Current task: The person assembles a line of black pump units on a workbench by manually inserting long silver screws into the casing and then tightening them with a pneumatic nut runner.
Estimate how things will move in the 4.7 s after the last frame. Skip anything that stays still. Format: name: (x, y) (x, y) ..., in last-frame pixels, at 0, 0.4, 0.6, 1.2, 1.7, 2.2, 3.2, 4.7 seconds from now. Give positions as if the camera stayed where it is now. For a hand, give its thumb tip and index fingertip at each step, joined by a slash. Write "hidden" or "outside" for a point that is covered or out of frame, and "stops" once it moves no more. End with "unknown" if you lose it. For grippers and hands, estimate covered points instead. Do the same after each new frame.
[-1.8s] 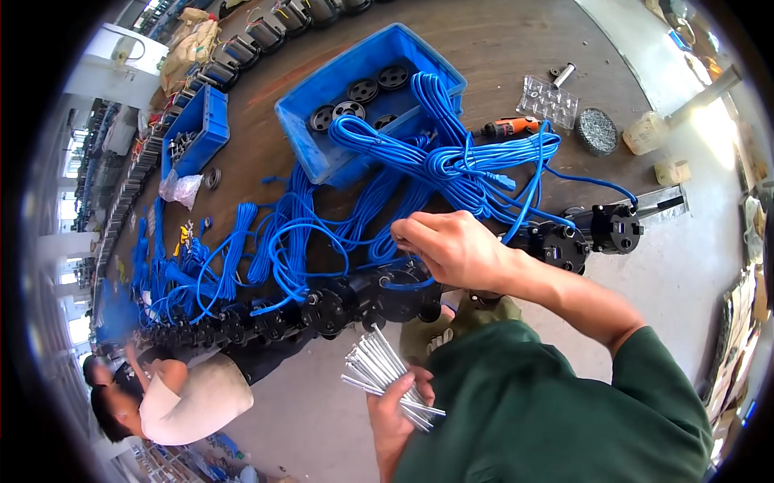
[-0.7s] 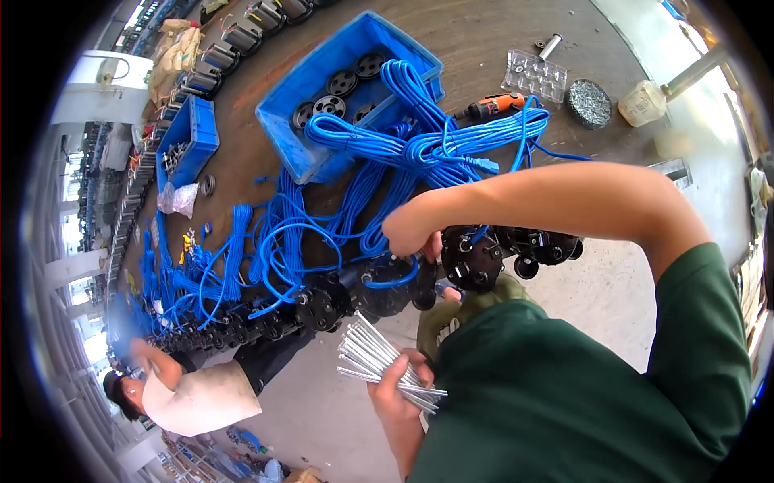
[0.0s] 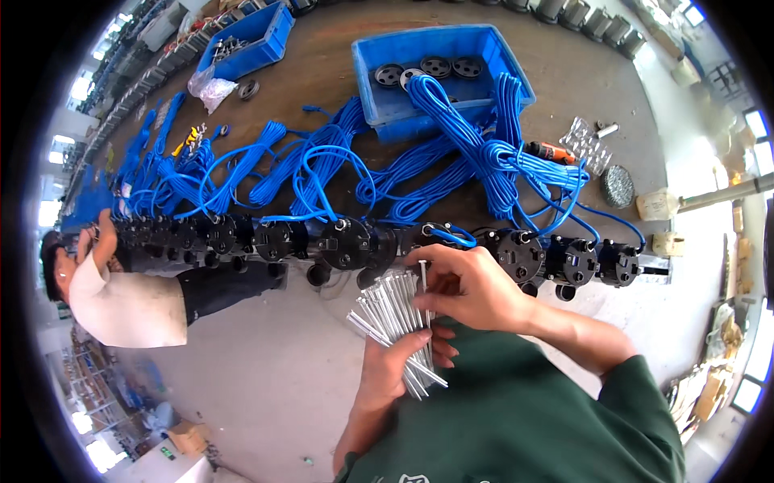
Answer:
bundle of long silver screws: (399, 330) (353, 336) (344, 337) (360, 340) (356, 338) (355, 337) (374, 337) (356, 334)
long silver screw: (424, 293) (418, 215) (420, 224) hidden hidden hidden hidden hidden
long silver screw: hidden hidden hidden (384, 324) (409, 274) (420, 285) hidden hidden
left hand: (423, 335)/(427, 310) (372, 332)/(374, 320) (359, 341)/(367, 321) (371, 342)/(387, 322) (368, 341)/(380, 324) (367, 339)/(379, 317) (395, 347)/(399, 329) (369, 338)/(376, 323)
right hand: (423, 302)/(413, 262) (430, 198)/(432, 188) (417, 218)/(412, 207) (389, 309)/(390, 283) (430, 274)/(425, 269) (437, 286)/(426, 279) (381, 333)/(392, 322) (379, 315)/(385, 310)

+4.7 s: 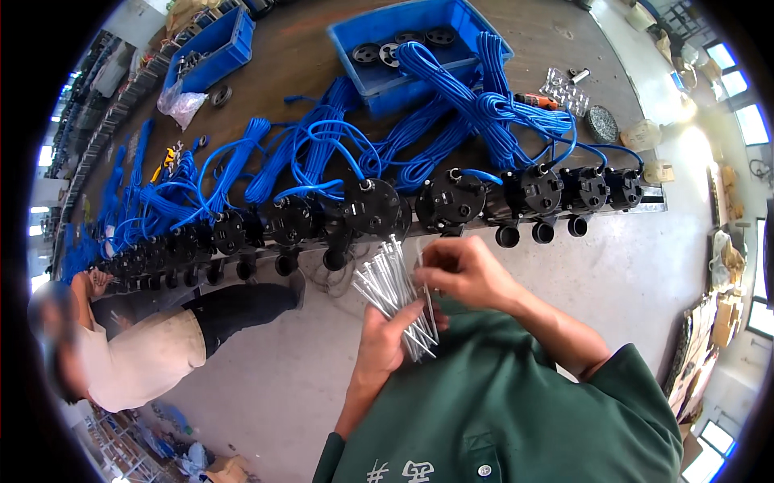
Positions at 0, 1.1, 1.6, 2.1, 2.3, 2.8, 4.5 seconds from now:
bundle of long silver screws: (399, 299) (360, 312) (322, 325) (333, 318) (350, 309) (334, 294) (275, 295)
long silver screw: hidden (379, 293) (349, 233) (343, 245) hidden hidden hidden
long silver screw: hidden hidden (341, 297) (365, 298) (391, 280) (414, 146) hidden
left hand: (415, 300)/(416, 283) (380, 309)/(378, 292) (340, 318)/(340, 307) (354, 322)/(353, 304) (369, 314)/(369, 302) (357, 293)/(355, 281) (287, 296)/(291, 280)
right hand: (422, 270)/(425, 264) (376, 273)/(383, 274) (363, 229)/(358, 225) (361, 287)/(369, 258) (407, 248)/(405, 245) (417, 144)/(418, 134) (348, 186)/(349, 177)

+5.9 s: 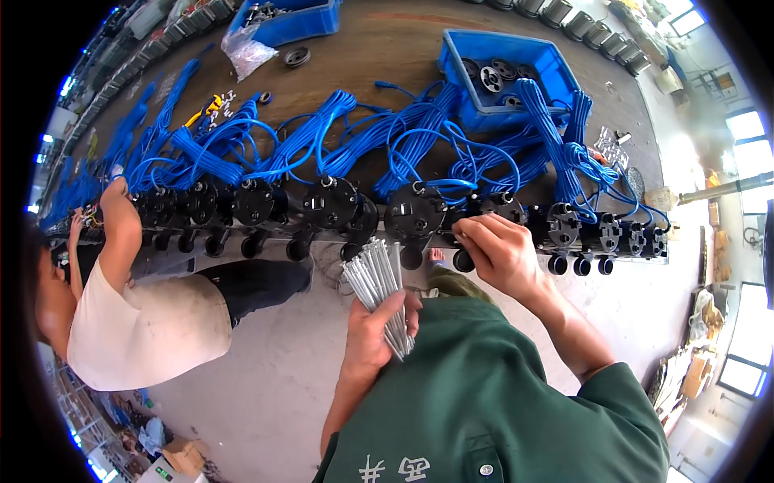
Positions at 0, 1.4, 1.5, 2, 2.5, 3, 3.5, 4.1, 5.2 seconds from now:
long silver screw: hidden (397, 287) (406, 288) (419, 281) (413, 289) (407, 292) (473, 223) (459, 180) hidden
left hand: (399, 294)/(401, 279) (396, 308)/(400, 290) (400, 306)/(406, 290) (410, 302)/(411, 276) (407, 309)/(411, 285) (409, 309)/(412, 293) (401, 305)/(405, 300) (394, 304)/(394, 295) (403, 301)/(403, 284)
right hand: (464, 238)/(460, 225) (391, 282)/(383, 251) (399, 279)/(393, 253) (417, 250)/(408, 237) (412, 266)/(403, 247) (416, 286)/(412, 269) (484, 214)/(488, 198) (468, 181)/(470, 171) (396, 285)/(406, 255)

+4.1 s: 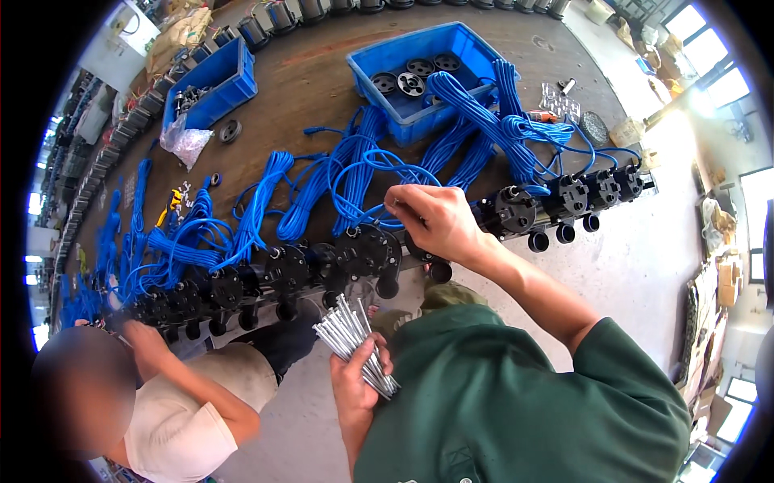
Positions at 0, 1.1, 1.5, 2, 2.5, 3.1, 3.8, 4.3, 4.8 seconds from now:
bundle of long silver screws: (357, 345) (351, 344) (357, 350) (346, 359) (335, 366) (341, 361) (337, 370) stops
long silver screw: hidden hidden (362, 331) (332, 219) (308, 194) (274, 159) hidden hidden hidden
long silver screw: hidden hidden hidden hidden hidden (332, 322) (313, 257) (310, 304) hidden
left hand: (369, 342)/(369, 333) (371, 339)/(369, 323) (370, 344)/(368, 326) (353, 352)/(354, 342) (345, 363)/(347, 350) (356, 356)/(358, 343) (340, 365)/(345, 341) (350, 374)/(344, 342) (349, 366)/(339, 334)
right hand: (394, 209)/(391, 200) (357, 328)/(358, 299) (362, 318)/(364, 304) (330, 200)/(334, 190) (332, 248)/(311, 224) (333, 303)/(317, 266) (314, 248)/(314, 240) (316, 308)/(300, 282) (320, 323)/(309, 308)

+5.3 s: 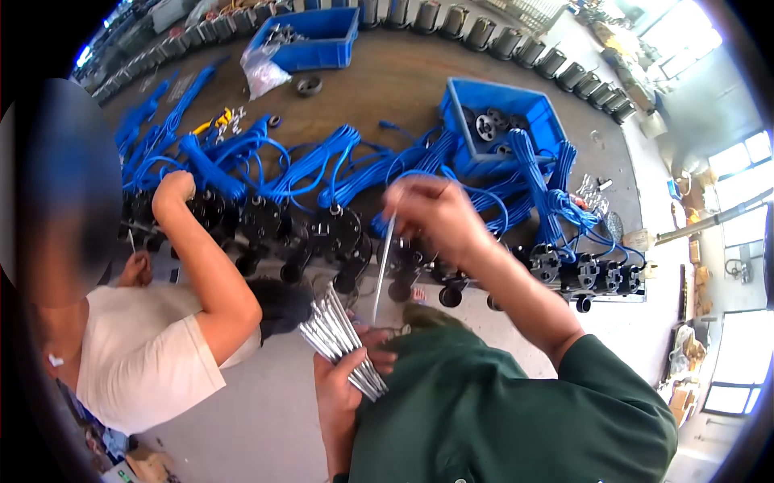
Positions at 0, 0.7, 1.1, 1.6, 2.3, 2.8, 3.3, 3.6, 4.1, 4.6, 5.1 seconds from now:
bundle of long silver screws: (343, 345) (353, 354) (343, 275) (379, 288) (351, 333) (373, 328) (363, 338) (360, 340) (365, 342) (356, 342) (356, 343)
long silver screw: hidden hidden (417, 83) (398, 200) (407, 96) (432, 111) stops
long silver screw: (383, 266) (444, 174) (434, 169) (400, 217) (414, 96) (429, 111) stops
long silver screw: hidden hidden hidden hidden hidden (381, 281) (383, 298) (389, 281) (374, 146) stops
long silver screw: hidden hidden hidden hidden hidden hidden hidden hidden (386, 314) (384, 192) (371, 195)
left hand: (362, 350)/(362, 324) (365, 351)/(367, 334) (357, 275)/(366, 263) (398, 289)/(402, 278) (369, 326)/(370, 309) (399, 331)/(391, 294) (375, 334)/(378, 297) (379, 340)/(378, 307) (383, 342)/(383, 311) (375, 340)/(372, 311) (377, 343)/(367, 312)
right hand: (396, 191)/(391, 195) (443, 149)/(446, 148) (432, 114)/(436, 122) (405, 248)/(405, 252) (409, 109)/(418, 121) (394, 314)/(369, 250) (382, 290)/(362, 252) (392, 248)/(379, 208) (388, 294)/(374, 269) (403, 160)/(403, 154) (382, 168)/(382, 159)

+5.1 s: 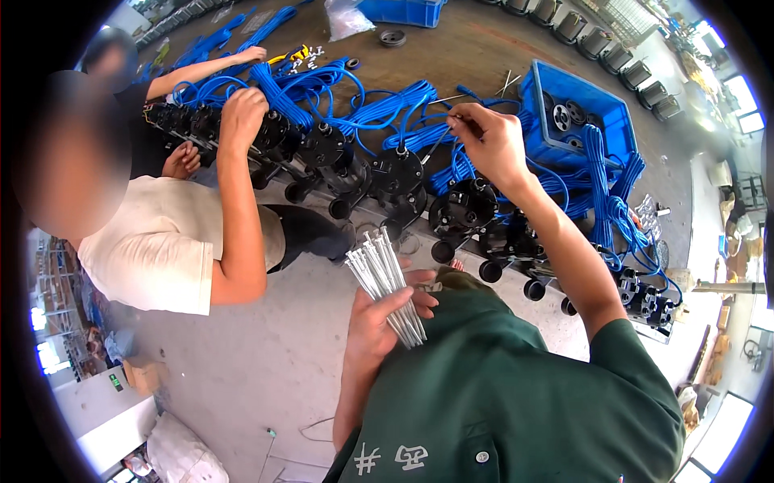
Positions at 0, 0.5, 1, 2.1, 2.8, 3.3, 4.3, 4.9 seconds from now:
bundle of long silver screws: (387, 287) (388, 284) (392, 284) (357, 294) (348, 280) (335, 259) (317, 265) (314, 254)
long silver screw: hidden hidden (421, 262) (374, 187) (389, 191) (396, 130) (379, 113) hidden
left hand: (407, 292)/(406, 260) (418, 292)/(412, 262) (402, 287)/(412, 257) (370, 293)/(370, 274) (359, 280)/(362, 263) (344, 258)/(353, 243) (330, 260)/(337, 246) (330, 257)/(338, 240)
right hand: (452, 121)/(454, 113) (415, 200)/(412, 160) (415, 246)/(403, 225) (389, 175)/(383, 169) (391, 151)/(390, 142) (394, 116)/(396, 110) (388, 109)/(393, 104) (337, 229)/(335, 186)

